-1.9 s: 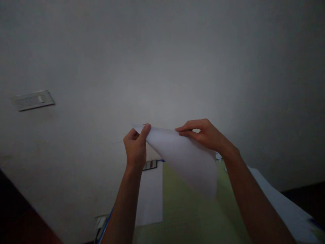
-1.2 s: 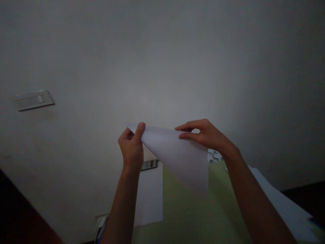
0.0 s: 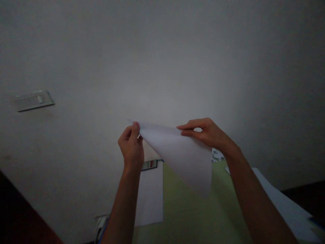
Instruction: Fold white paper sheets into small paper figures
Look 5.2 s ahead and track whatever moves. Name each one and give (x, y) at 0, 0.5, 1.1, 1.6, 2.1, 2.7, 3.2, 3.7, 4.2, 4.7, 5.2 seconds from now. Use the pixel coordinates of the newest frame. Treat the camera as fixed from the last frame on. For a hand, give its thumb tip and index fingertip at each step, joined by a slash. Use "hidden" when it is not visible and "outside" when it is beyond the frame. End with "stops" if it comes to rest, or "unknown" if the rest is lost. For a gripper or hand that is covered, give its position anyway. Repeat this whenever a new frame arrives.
folded white paper sheet: (183, 152) (185, 154) (183, 146) (184, 146) (183, 148) (179, 164) (185, 168) (186, 168) (184, 169) (185, 167) (188, 161)
left hand: (139, 122)/(140, 132) (136, 124)/(133, 127) (144, 124)/(143, 129) (148, 125)/(148, 129) (144, 124)/(146, 132) (142, 120)/(145, 128) (143, 119)/(148, 127) (143, 118)/(148, 129) (142, 118)/(148, 132) (145, 118)/(151, 129) (152, 123)/(155, 135)
right hand: (182, 133)/(177, 129) (183, 134)/(178, 131) (184, 130)/(179, 127) (184, 129)/(178, 126) (184, 129)/(178, 126) (174, 135)/(166, 128) (168, 136)/(159, 125) (168, 135)/(158, 127) (168, 134)/(159, 127) (169, 131)/(159, 124) (173, 128)/(163, 123)

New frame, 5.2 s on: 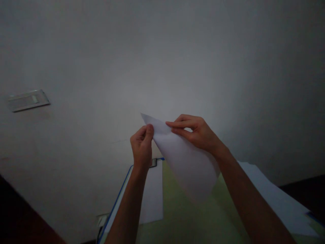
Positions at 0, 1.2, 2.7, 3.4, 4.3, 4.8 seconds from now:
folded white paper sheet: (186, 159) (185, 161) (178, 146) (180, 140) (183, 135) (185, 132)
left hand: (154, 125)/(156, 136) (160, 127)/(161, 133) (161, 132)/(158, 137) (167, 137)/(164, 140) (171, 143)/(166, 144) (168, 146)/(164, 143)
right hand: (172, 129)/(164, 125) (175, 129)/(167, 119) (181, 126)/(179, 119) (185, 123)/(183, 116) (193, 117)/(193, 109) (197, 115)/(197, 107)

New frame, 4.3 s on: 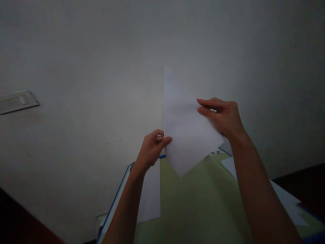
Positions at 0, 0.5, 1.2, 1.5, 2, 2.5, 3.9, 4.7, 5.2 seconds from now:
folded white paper sheet: (187, 129) (188, 126) (189, 124) (190, 124) (185, 128) (183, 129) (183, 151) (185, 149) (185, 152)
left hand: (174, 138)/(167, 140) (171, 141)/(165, 138) (164, 136)/(160, 148) (168, 137)/(164, 139) (165, 132)/(163, 135) (165, 130)/(163, 135) (156, 124)/(157, 133) (155, 122)/(153, 127) (150, 122)/(148, 131)
right hand: (197, 109)/(196, 100) (201, 107)/(201, 98) (201, 106)/(203, 97) (201, 106)/(203, 98) (196, 110)/(195, 101) (194, 112)/(192, 103) (187, 120)/(182, 113) (185, 127)/(179, 120) (185, 130)/(178, 125)

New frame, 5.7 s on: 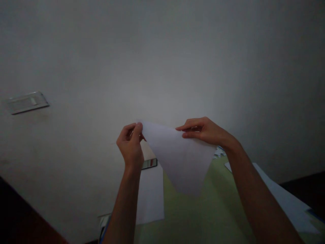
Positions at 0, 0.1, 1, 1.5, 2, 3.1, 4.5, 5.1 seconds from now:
folded white paper sheet: (181, 155) (179, 154) (176, 150) (177, 145) (178, 144) (177, 153) (194, 205) (199, 203)
left hand: (142, 124)/(139, 127) (140, 124)/(139, 128) (137, 124)/(135, 124) (139, 121)/(137, 123) (137, 123)/(137, 124) (129, 122)/(130, 126) (178, 187)/(179, 183) (182, 187)/(182, 181)
right hand: (182, 136)/(176, 131) (182, 136)/(175, 132) (181, 137)/(178, 135) (182, 133)/(180, 133) (184, 130)/(181, 131) (181, 135)/(178, 132) (201, 192)/(194, 193) (182, 173)/(180, 172)

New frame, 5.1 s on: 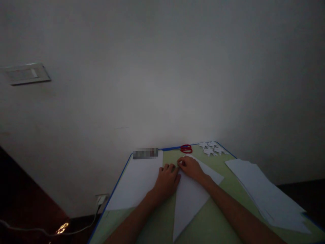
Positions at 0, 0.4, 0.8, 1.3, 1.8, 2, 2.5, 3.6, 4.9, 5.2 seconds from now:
folded white paper sheet: (192, 190) (193, 192) (193, 191) (193, 191) (193, 190) (193, 190) (193, 190) (191, 190) (193, 179) (194, 180)
left hand: (179, 175)/(180, 170) (180, 176)/(180, 171) (180, 176)/(180, 171) (180, 175)/(180, 171) (180, 176)/(180, 172) (180, 175)/(180, 172) (180, 176)/(180, 171) (180, 178)/(181, 175) (181, 176)/(182, 178) (181, 177)/(182, 178)
right hand: (180, 163)/(178, 163) (181, 164)/(180, 164) (181, 162)/(180, 164) (181, 161)/(181, 164) (181, 159)/(180, 160) (181, 158)/(180, 160) (181, 161)/(179, 161) (183, 162)/(181, 161) (186, 161)/(184, 158) (183, 165)/(184, 164)

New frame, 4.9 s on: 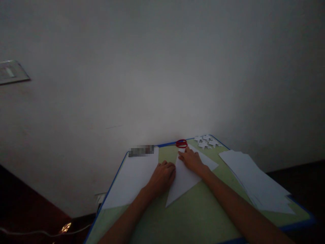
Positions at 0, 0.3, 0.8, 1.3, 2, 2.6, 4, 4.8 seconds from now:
folded white paper sheet: (188, 174) (188, 174) (188, 174) (189, 172) (190, 168) (192, 169) (194, 169) (186, 178)
left hand: (175, 172)/(177, 173) (175, 172)/(176, 173) (175, 172)/(177, 175) (175, 171)/(178, 174) (176, 177)/(178, 181) (174, 176)/(174, 182) (168, 198)/(168, 210) (175, 160)/(174, 155)
right hand: (180, 157)/(179, 153) (177, 161)/(179, 160) (177, 162)/(180, 159) (179, 159)/(181, 156) (180, 156)/(183, 153) (181, 156)/(183, 154) (181, 156)/(184, 153) (183, 152)/(183, 149)

